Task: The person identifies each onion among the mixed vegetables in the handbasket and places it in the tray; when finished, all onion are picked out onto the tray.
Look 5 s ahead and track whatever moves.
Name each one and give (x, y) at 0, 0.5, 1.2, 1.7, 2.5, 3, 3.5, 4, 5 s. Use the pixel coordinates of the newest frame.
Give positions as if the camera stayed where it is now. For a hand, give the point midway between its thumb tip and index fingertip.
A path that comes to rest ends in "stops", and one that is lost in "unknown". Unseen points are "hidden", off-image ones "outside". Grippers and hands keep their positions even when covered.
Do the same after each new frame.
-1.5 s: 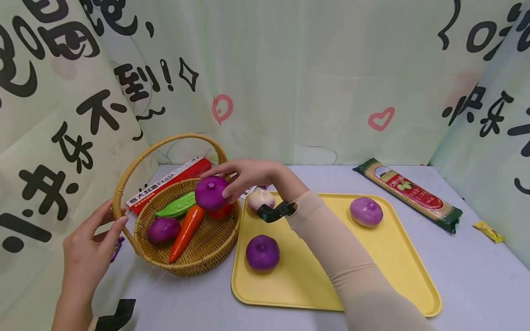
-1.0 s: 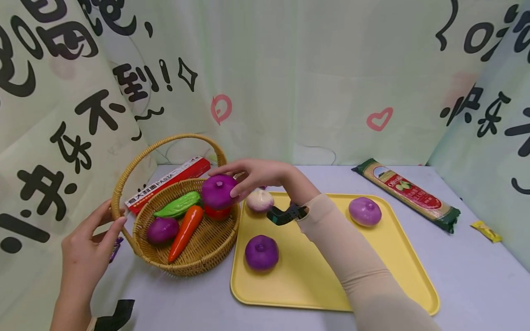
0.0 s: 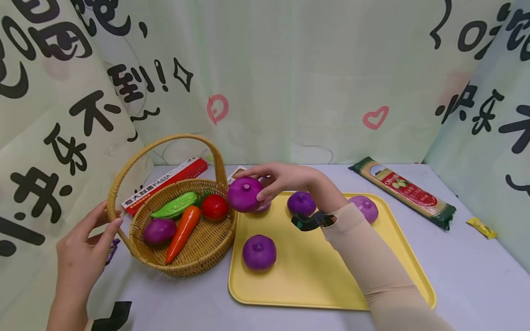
round magenta onion: (245, 194) (259, 194) (279, 200) (295, 211) (302, 227) (304, 240) (308, 256) (308, 259) (308, 265)
right hand: (253, 188) (267, 188) (288, 194) (303, 204) (310, 221) (313, 232) (315, 247) (316, 248) (321, 229)

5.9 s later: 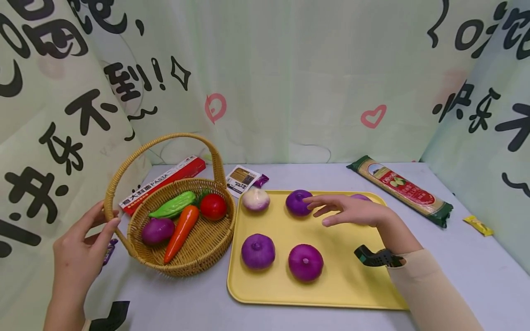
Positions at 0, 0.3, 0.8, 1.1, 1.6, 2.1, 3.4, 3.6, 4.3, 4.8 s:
right hand: (319, 212) (310, 203) (297, 191) (288, 185) (266, 179) (235, 179) (173, 191) (168, 195) (157, 216) (160, 227)

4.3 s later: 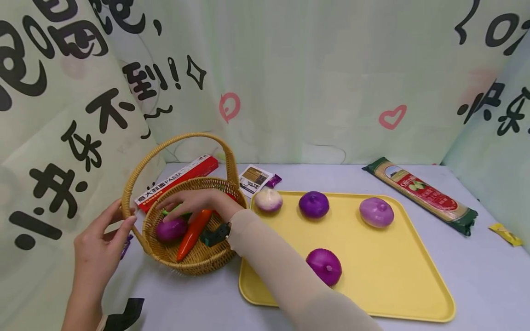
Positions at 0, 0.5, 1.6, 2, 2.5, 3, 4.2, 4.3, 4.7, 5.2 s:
oval purple onion: (171, 229) (171, 231) (168, 231) (169, 225) (181, 210) (201, 192) (276, 173) (281, 173) (303, 174) (327, 179)
right hand: (171, 214) (175, 225) (174, 229) (175, 223) (185, 209) (206, 191) (280, 171) (285, 171) (307, 171) (332, 176)

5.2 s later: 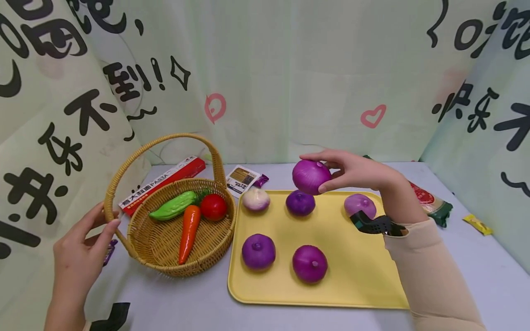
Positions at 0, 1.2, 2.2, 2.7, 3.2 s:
oval purple onion: (311, 177) (367, 227) (375, 263) stops
right hand: (316, 174) (370, 221) (376, 256) (379, 253) (381, 248)

